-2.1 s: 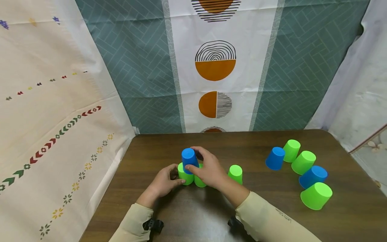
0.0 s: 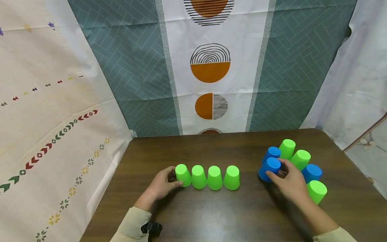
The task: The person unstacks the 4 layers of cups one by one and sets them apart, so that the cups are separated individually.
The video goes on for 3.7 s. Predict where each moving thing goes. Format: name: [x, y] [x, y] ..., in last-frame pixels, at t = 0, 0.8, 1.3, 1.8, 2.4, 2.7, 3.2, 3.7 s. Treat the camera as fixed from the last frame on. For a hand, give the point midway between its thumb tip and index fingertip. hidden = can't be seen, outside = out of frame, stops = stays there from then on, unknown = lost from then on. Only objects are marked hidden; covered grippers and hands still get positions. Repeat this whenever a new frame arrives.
right hand: [270, 165] [274, 168] [273, 168] [275, 167] [261, 159] [241, 165] [227, 172] [231, 172]

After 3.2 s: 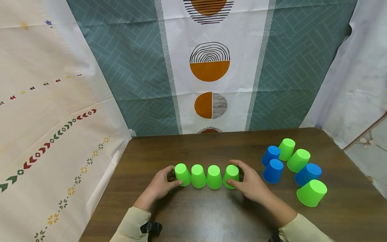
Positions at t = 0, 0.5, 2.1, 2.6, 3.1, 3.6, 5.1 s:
green plastic cup: [232, 176] [232, 175] [277, 188] [279, 188] stops
right hand: [227, 172] [231, 171] [276, 184] [277, 185] [278, 185] [278, 185] [215, 171]

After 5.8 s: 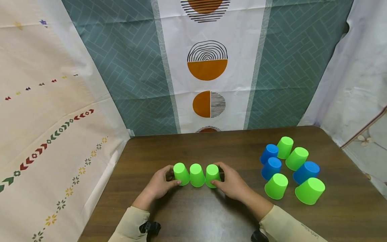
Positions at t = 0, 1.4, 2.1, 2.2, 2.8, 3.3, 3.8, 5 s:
green plastic cup: [212, 175] [241, 157] stops
right hand: [210, 173] [242, 155] [242, 154] [242, 154] [241, 149] [229, 150] [201, 169] [196, 170]

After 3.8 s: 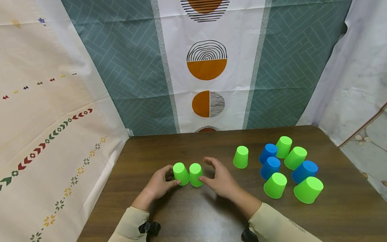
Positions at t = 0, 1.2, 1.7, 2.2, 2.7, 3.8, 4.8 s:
green plastic cup: [196, 175] [199, 171] [208, 168] [219, 164] [233, 167] [247, 189] [247, 192]
right hand: [200, 168] [196, 170] [206, 166] [217, 162] [232, 165] [244, 188] [244, 191]

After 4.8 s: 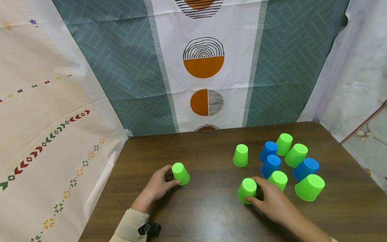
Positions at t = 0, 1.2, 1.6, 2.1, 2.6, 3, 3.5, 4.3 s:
green plastic cup: [180, 173] [180, 173] [180, 174] [185, 174] [216, 186] [226, 192] [230, 194] hidden
left hand: [177, 178] [177, 177] [177, 177] [182, 178] [212, 188] [223, 194] [226, 197] unknown

